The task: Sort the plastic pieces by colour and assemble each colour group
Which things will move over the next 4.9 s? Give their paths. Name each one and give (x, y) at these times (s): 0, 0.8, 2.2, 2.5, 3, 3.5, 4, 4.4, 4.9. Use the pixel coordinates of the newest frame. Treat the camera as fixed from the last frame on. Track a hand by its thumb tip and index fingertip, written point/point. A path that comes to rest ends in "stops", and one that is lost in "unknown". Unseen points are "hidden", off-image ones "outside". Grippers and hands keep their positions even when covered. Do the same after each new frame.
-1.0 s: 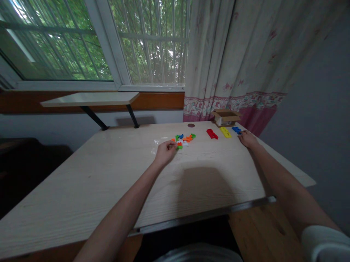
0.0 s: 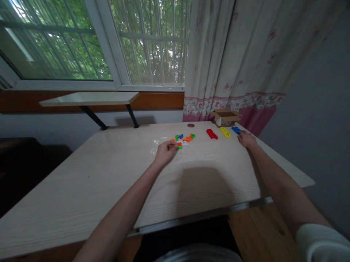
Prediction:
larger blue plastic piece: (239, 134) (239, 134) (185, 135) (190, 137) (186, 140) stops
small blue plastic piece: (181, 136) (181, 136) (181, 136) (184, 139) (181, 144) (181, 143) (183, 142) (183, 141) (185, 140)
left hand: (177, 146)/(177, 145) (176, 146)/(177, 146) (171, 145)/(172, 146) (178, 144)/(178, 142) (182, 145)/(181, 142) (183, 144)/(181, 142) (182, 144)/(181, 140) (182, 143)/(181, 139) (176, 141)/(175, 138)
right hand: (238, 135)/(239, 131) (238, 135)/(239, 130) (183, 137)/(183, 136) (190, 135)/(189, 141) (188, 138)/(186, 143) (186, 141)/(184, 140) (188, 139)/(186, 141) stops

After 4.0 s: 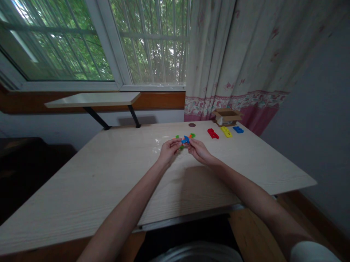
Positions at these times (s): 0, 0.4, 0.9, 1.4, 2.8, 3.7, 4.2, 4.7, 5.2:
right hand: (189, 139)/(187, 141) (188, 139)/(186, 140) (190, 138)/(186, 139) (190, 140)/(185, 139) (190, 140)/(189, 141) (186, 144)/(186, 142) (186, 143)/(185, 141) (184, 145)/(184, 139) (186, 142)/(185, 141)

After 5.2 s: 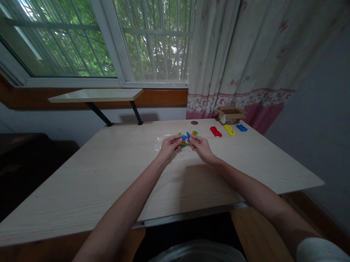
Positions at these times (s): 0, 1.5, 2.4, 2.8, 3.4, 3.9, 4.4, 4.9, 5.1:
small blue plastic piece: (184, 138) (182, 138) (182, 138) (183, 139) (183, 137) (188, 136) (191, 135) (186, 141) (182, 139)
left hand: (184, 140)/(184, 136) (184, 141)/(183, 136) (185, 141)/(182, 137) (185, 142)/(182, 137) (185, 141)/(182, 137) (186, 141)/(183, 137) (186, 139)/(184, 138) (189, 142)/(186, 144) (186, 143)/(183, 140)

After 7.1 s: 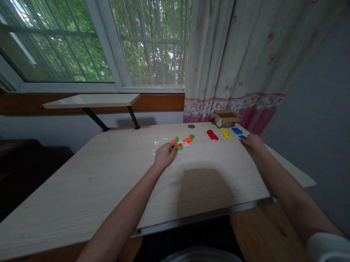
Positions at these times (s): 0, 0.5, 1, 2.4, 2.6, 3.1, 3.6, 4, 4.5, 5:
green plastic piece: (170, 150) (171, 150) (171, 150) (166, 147) (166, 147) (169, 149) (172, 151) (173, 149) (182, 150) (184, 144)
left hand: (175, 147)/(176, 146) (176, 148)/(176, 147) (176, 148)/(177, 147) (168, 146)/(169, 145) (169, 146)/(169, 145) (178, 154)/(174, 142) (174, 154)/(172, 141) (174, 152)/(174, 149) (183, 147)/(178, 145) (181, 144)/(180, 146)
right hand: (239, 140)/(247, 139) (242, 137)/(246, 138) (241, 137)/(245, 138) (210, 137)/(209, 135) (193, 144)/(191, 140) (188, 149)/(189, 137) (189, 150)/(189, 139) (190, 150)/(189, 139) (182, 154)/(179, 144) (185, 145)/(184, 140)

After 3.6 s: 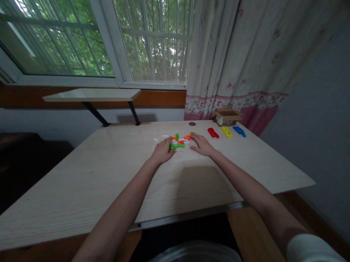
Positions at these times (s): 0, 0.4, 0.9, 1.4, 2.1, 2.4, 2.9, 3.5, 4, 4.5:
green plastic piece: (173, 148) (173, 146) (183, 146) (185, 141) (186, 139) (187, 139) (185, 139) (184, 139) stops
left hand: (175, 151)/(173, 138) (175, 149)/(175, 146) (184, 144)/(179, 141) (182, 141)/(181, 142) (184, 144)/(184, 139) (184, 144)/(185, 139) (183, 144)/(183, 140) (180, 140)/(180, 139) (181, 142)/(181, 141) (180, 142)/(181, 142)
right hand: (190, 147)/(190, 136) (190, 147)/(189, 136) (182, 151)/(180, 141) (186, 142)/(185, 137) (187, 140)/(185, 140) (188, 140)/(186, 139) (188, 140)/(187, 140) (187, 141)/(187, 139) (186, 142)/(187, 140) (188, 139)/(186, 139)

